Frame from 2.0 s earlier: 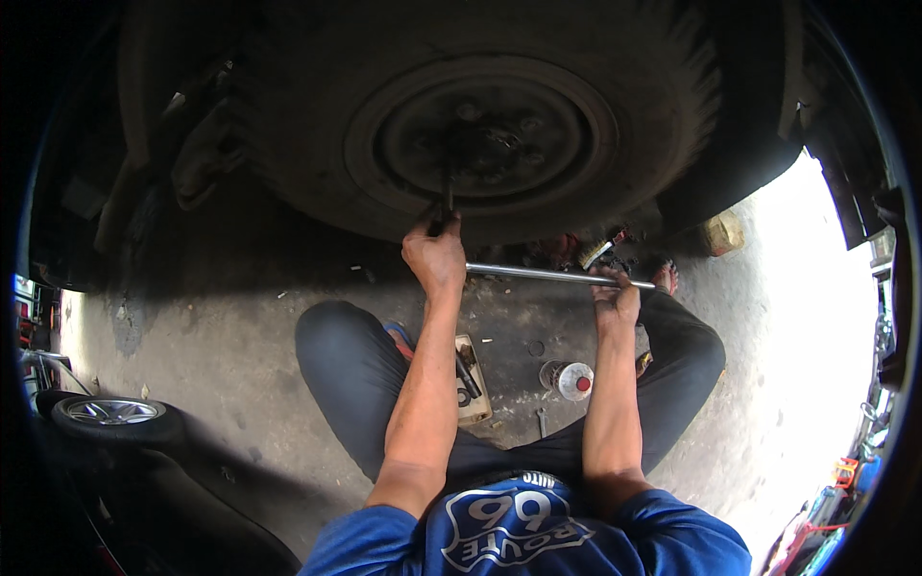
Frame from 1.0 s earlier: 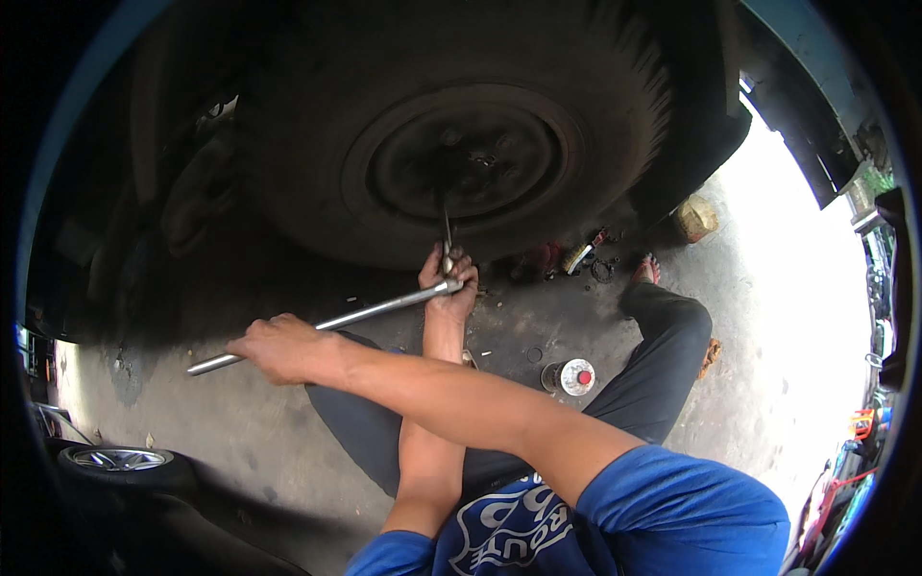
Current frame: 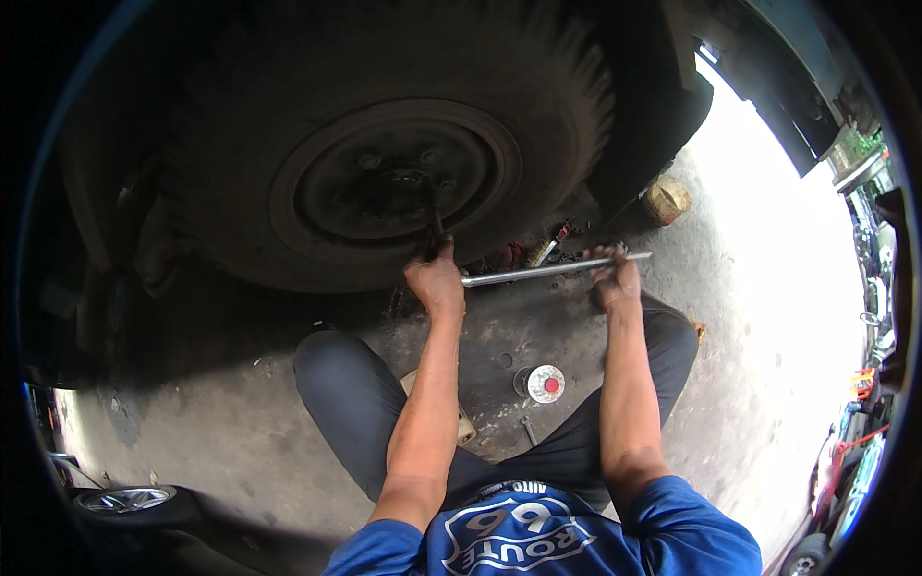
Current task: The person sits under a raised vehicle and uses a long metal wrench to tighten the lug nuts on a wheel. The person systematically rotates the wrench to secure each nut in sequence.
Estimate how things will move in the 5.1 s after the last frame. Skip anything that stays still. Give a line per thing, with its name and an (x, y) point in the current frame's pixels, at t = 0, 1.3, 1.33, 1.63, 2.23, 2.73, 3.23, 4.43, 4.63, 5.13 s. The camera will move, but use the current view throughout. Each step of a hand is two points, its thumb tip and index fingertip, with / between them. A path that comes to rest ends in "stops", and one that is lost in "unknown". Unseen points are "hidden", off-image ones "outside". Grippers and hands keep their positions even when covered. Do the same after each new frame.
long metal socket wrench: (547, 271) (340, 330) (349, 329) (546, 307) (536, 384) (529, 394) (514, 396) (508, 372) (514, 348) (557, 254)
left hand: (447, 239)/(440, 233) (437, 258)/(447, 258) (438, 260)/(446, 260) (422, 262)/(430, 264) (457, 234)/(457, 243) (447, 226)/(454, 235) (444, 227)/(448, 244) (446, 218)/(456, 236) (422, 224)/(424, 240) (417, 212)/(421, 213)
right hand: (617, 248)/(612, 247) (238, 401)/(227, 369) (247, 415)/(234, 379) (593, 342)/(596, 306) (589, 476)/(588, 458) (588, 472)/(551, 470) (531, 488)/(532, 474) (526, 450)/(533, 418) (557, 412)/(561, 391) (649, 293)/(661, 265)

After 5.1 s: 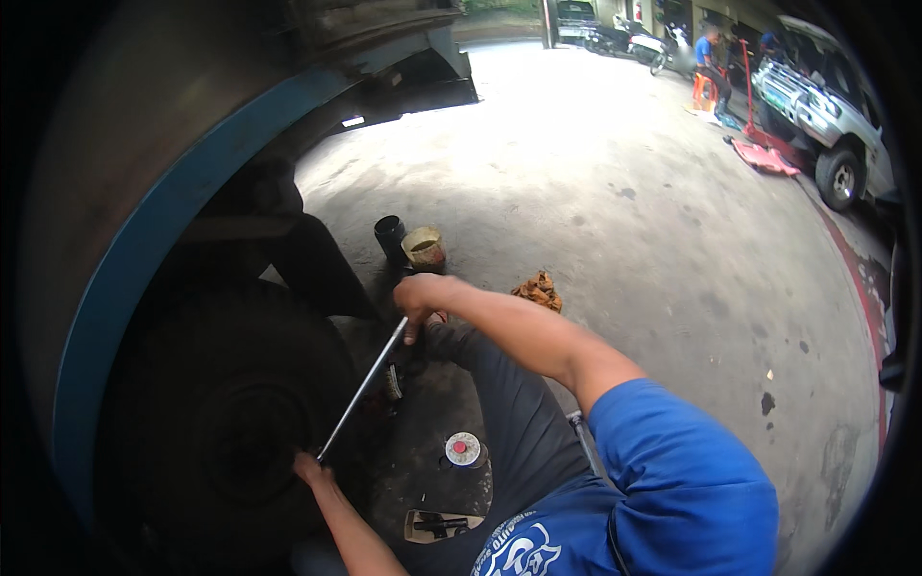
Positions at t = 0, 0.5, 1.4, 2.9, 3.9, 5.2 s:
long metal socket wrench: (364, 384) (268, 469) (361, 381) (173, 427) (326, 374) (410, 482)
left hand: (291, 444)/(297, 442) (309, 452)/(306, 444) (309, 444)/(316, 444) (299, 439)/(303, 432) (313, 438)/(316, 437) (293, 439)/(309, 444)
right hand: (414, 342)/(410, 315) (177, 498)/(153, 473) (388, 272)/(382, 267) (208, 483)/(185, 473) (258, 373)/(250, 346) (479, 511)/(475, 503)

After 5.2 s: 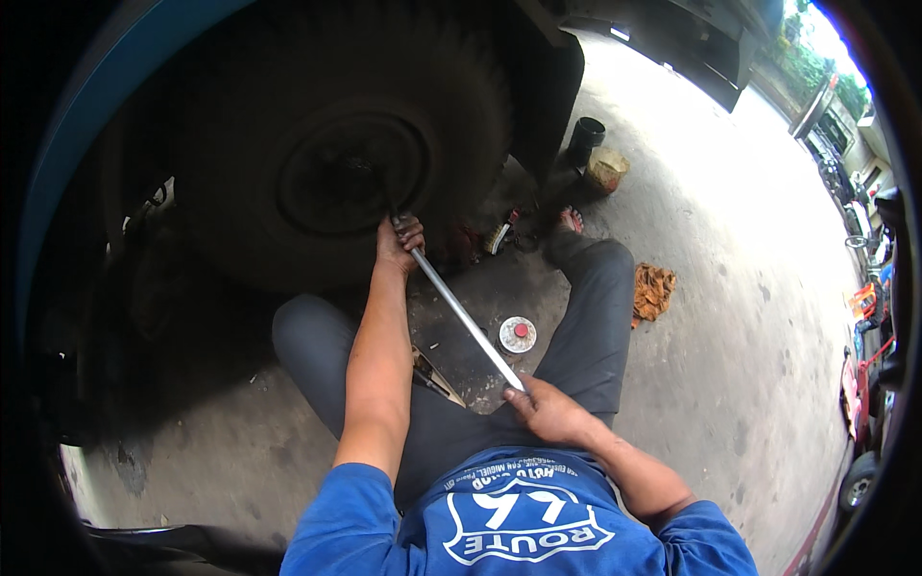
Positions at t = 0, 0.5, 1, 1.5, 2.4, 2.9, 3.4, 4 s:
long metal socket wrench: (467, 320) (524, 231) (492, 160) (382, 324) (493, 154) (409, 330) (496, 308) (325, 213)
left hand: (389, 201)/(403, 215) (401, 201)/(421, 215) (399, 209)/(415, 216) (403, 215)/(421, 222) (404, 209)/(418, 217) (406, 216)/(421, 225) (387, 204)/(403, 217) (394, 209)/(406, 217)
right hand: (507, 395)/(502, 387) (617, 234)/(623, 219) (526, 49)/(534, 38) (320, 475)/(312, 454) (566, 37)/(573, 33) (373, 474)/(370, 454) (586, 369)/(578, 372) (200, 216)/(181, 181)

